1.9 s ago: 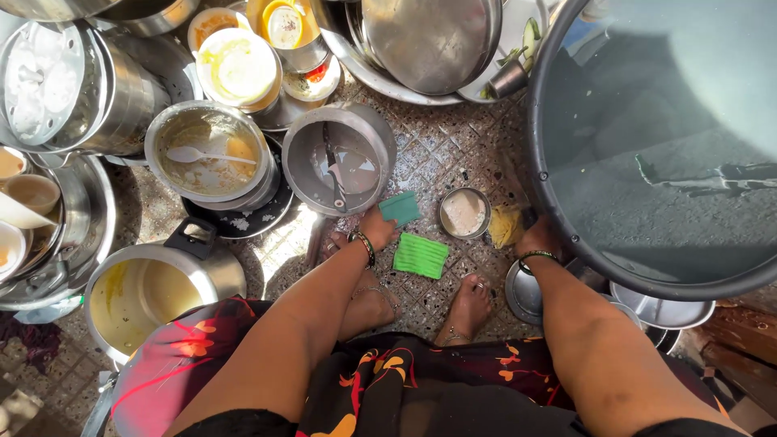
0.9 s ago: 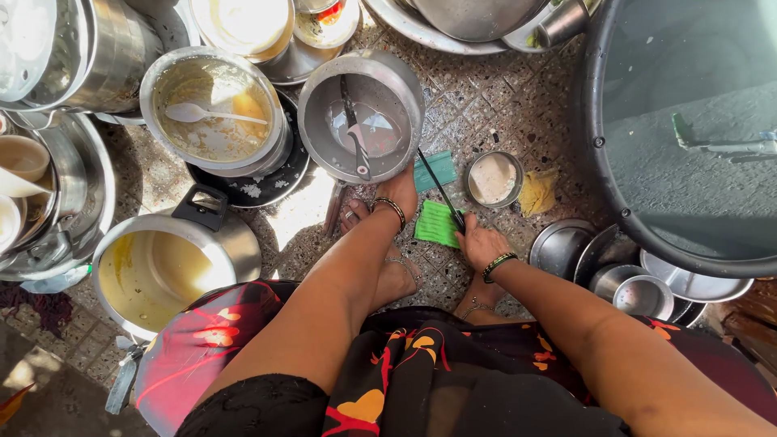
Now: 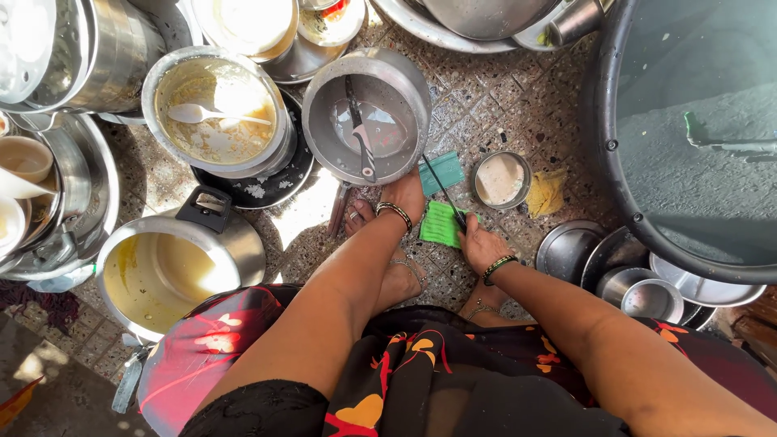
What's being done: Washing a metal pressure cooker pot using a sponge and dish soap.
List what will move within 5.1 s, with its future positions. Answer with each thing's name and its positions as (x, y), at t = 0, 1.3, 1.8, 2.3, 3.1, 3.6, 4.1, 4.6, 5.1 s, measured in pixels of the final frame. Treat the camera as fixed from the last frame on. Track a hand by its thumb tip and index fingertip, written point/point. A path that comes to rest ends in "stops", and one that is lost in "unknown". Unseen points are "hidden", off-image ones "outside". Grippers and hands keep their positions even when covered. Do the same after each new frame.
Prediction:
teal dish soap bar: (441, 172) (436, 173) (440, 180) (465, 188) (459, 282) (453, 307) (455, 309) (450, 299) (439, 212)
long black knife: (444, 192) (453, 184) (554, 165) (598, 267) stops
left hand: (411, 187)/(411, 167) (410, 187)/(408, 173) (412, 181)/(410, 169) (461, 184)/(455, 179) (456, 212)/(443, 236) (465, 251)/(443, 273) (473, 263)/(447, 282) (481, 282)/(474, 270) (445, 187)/(440, 196)
right hand: (460, 232)/(471, 219) (465, 233)/(479, 225) (555, 211)/(578, 188) (475, 190)/(474, 174) (447, 312)/(448, 294) (441, 340)/(428, 329) (449, 335)/(437, 322) (457, 331)/(432, 311) (481, 237)/(486, 221)

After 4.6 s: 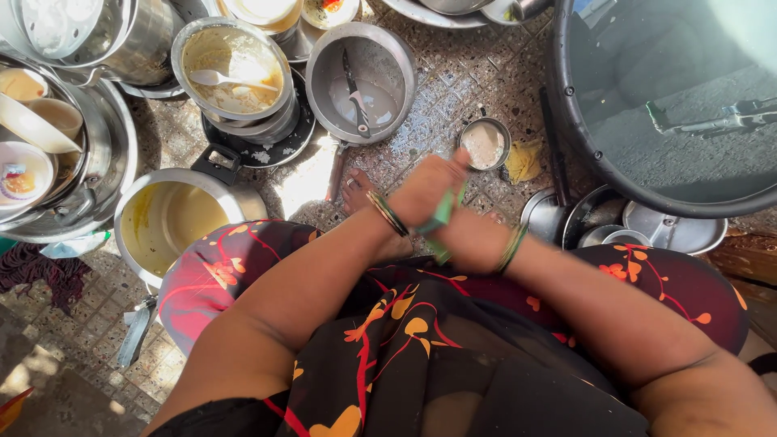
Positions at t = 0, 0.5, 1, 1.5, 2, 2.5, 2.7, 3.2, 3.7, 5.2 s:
green scrub sponge: (439, 187) (439, 187) (439, 187) (439, 187) (439, 187) (439, 187) (439, 187) (439, 187) (439, 187) (470, 117)
teal dish soap bar: (441, 216) (431, 167) (476, 144) (468, 148) (461, 144) (475, 146) stops
small knife with pink and black handle: (354, 95) (354, 95) (354, 95) (354, 95) (354, 95) (354, 95) (354, 95) (354, 95) (354, 95) (403, 107)
left hand: (465, 173)/(460, 178) (435, 138)/(431, 150) (438, 148)/(432, 150) (388, 99)/(388, 98) (384, 98)/(381, 98) (356, 83)/(356, 86) (410, 106)/(412, 104) (495, 127)/(492, 126) (512, 129)/(508, 128) (391, 119)/(404, 137)
right hand: (449, 249)/(426, 233) (471, 186)/(476, 172) (501, 160)/(502, 147) (486, 156)/(485, 130) (464, 156)/(477, 136) (629, 72)/(648, 47) (607, 122)/(612, 117) (648, 104)/(663, 93) (535, 137)/(527, 137) (473, 102)/(472, 92)

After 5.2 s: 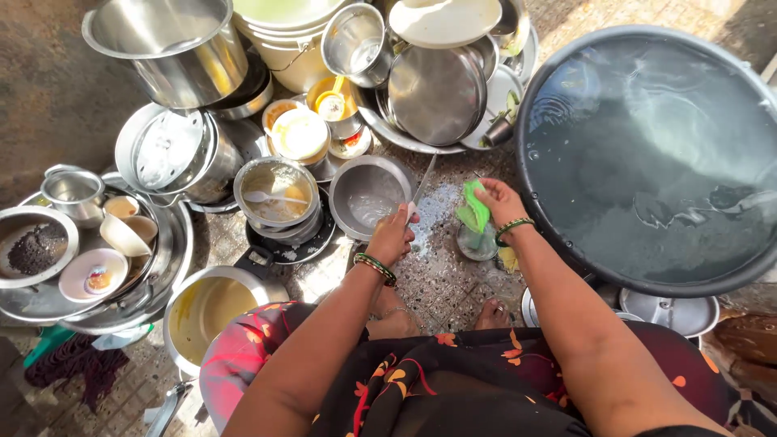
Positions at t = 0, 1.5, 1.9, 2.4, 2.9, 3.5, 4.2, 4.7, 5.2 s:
metal pressure cooker pot with brown handle: (370, 197) (370, 197) (370, 197) (370, 197) (370, 197) (370, 197) (367, 195) (414, 202) (429, 168)
green scrub sponge: (474, 206) (498, 191) (449, 201) (444, 220) (435, 234) (423, 246) (465, 246) (490, 246) (490, 245)
small knife with pink and black handle: (416, 198) (444, 194) (435, 213) (451, 197) (425, 220) (403, 228) hidden hidden (380, 255)
left hand: (407, 206)/(417, 220) (435, 216)/(434, 220) (434, 220)/(434, 216) (437, 223)/(437, 209) (414, 205)/(422, 218) (386, 206)/(397, 214) (351, 222)/(324, 229) (388, 222)/(354, 197) (383, 197)/(358, 161)
right hand: (475, 196)/(474, 189) (506, 176)/(511, 169) (450, 193)/(458, 186) (456, 195)/(454, 193) (431, 243)/(437, 224) (413, 252)/(418, 228) (544, 267)/(551, 247) (496, 265)/(489, 231) (495, 257)/(493, 231)

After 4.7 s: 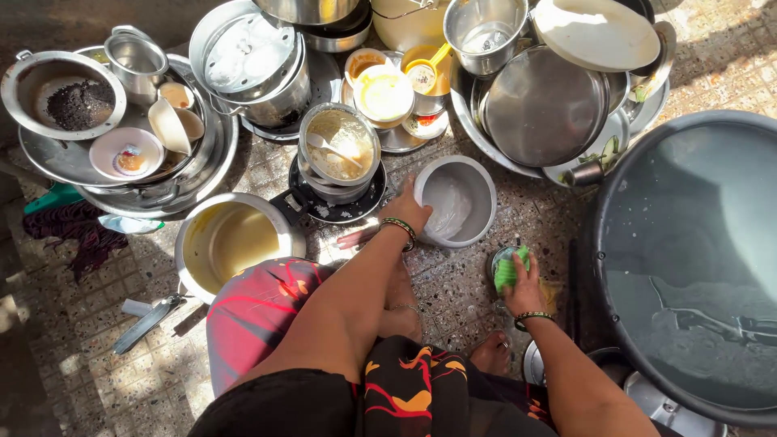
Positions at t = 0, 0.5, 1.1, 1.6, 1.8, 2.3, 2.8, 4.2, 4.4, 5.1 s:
metal pressure cooker pot with brown handle: (454, 200) (489, 173) (477, 168) (416, 136) (398, 128) (349, 121) (364, 112) (472, 174) (450, 149) (471, 168)
left hand: (429, 208)/(405, 172) (439, 182)/(428, 139) (427, 185)/(412, 139) (393, 179)/(359, 164) (376, 175)/(358, 170) (359, 163)/(378, 163) (363, 152)/(384, 163) (424, 185)/(415, 139) (399, 174)/(392, 133) (423, 174)/(417, 129)
right hand: (506, 288)/(512, 254) (506, 280)/(513, 256) (504, 282)/(511, 256) (501, 279)/(513, 244) (503, 281)/(517, 243) (507, 279)/(515, 244) (503, 274)/(502, 256) (495, 250)/(490, 241) (495, 277)/(491, 270) (547, 233)/(534, 223)

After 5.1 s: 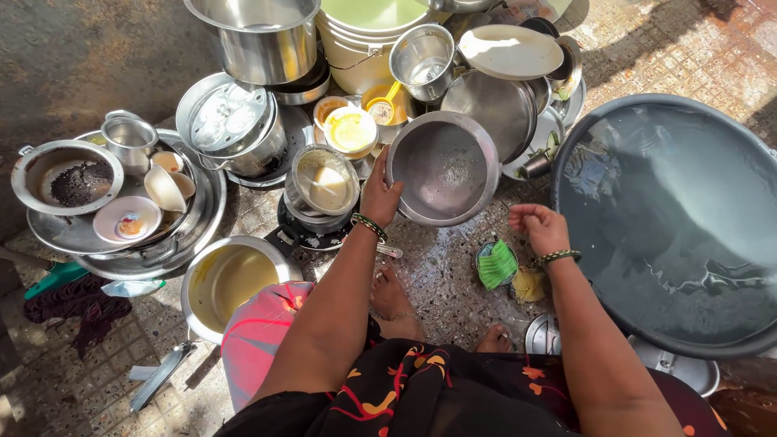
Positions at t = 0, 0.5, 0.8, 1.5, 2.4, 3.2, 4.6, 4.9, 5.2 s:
metal pressure cooker pot with brown handle: (442, 168) (488, 201) (494, 214) (473, 197) (363, 133) (448, 170) (452, 215) (451, 214) (452, 207)
left hand: (399, 182)/(385, 142) (439, 208)/(436, 163) (444, 213)/(452, 169) (427, 193)/(428, 157) (354, 178)/(360, 171) (397, 185)/(397, 162) (458, 218)/(464, 189) (459, 213)/(463, 186) (466, 213)/(473, 186)
right hand: (527, 216)/(513, 210) (452, 206)/(454, 200) (461, 213)/(463, 205) (458, 231)/(457, 226) (489, 246)/(483, 220) (521, 304)/(534, 304) (495, 277)/(491, 266) (494, 282)/(501, 275) (439, 245)/(434, 240)

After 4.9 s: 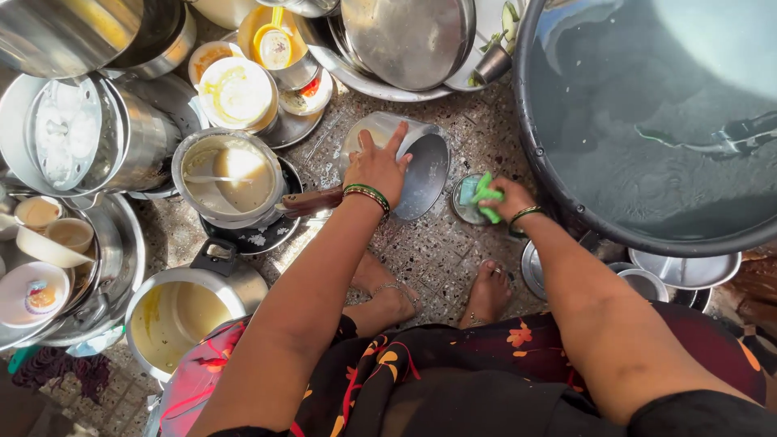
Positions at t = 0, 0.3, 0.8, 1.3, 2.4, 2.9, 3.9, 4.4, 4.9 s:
green scrub sponge: (487, 197) (473, 192) (450, 184) (425, 175) (396, 221) (414, 190) (387, 231) (394, 228) hidden
left hand: (408, 161)/(403, 124) (416, 159)/(414, 120) (407, 163)/(410, 122) (414, 160)/(417, 126) (411, 168)/(416, 133) (412, 169)/(419, 136) (400, 164)/(424, 132) (382, 173)/(396, 130) (394, 179)/(425, 144)
right hand: (483, 203)/(488, 191) (406, 191)/(401, 185) (384, 211)/(378, 187) (441, 195)/(433, 179) (404, 228)/(393, 215) (421, 208)/(426, 199) (379, 234)/(379, 215) (398, 238)/(398, 222) (367, 221)/(362, 206)

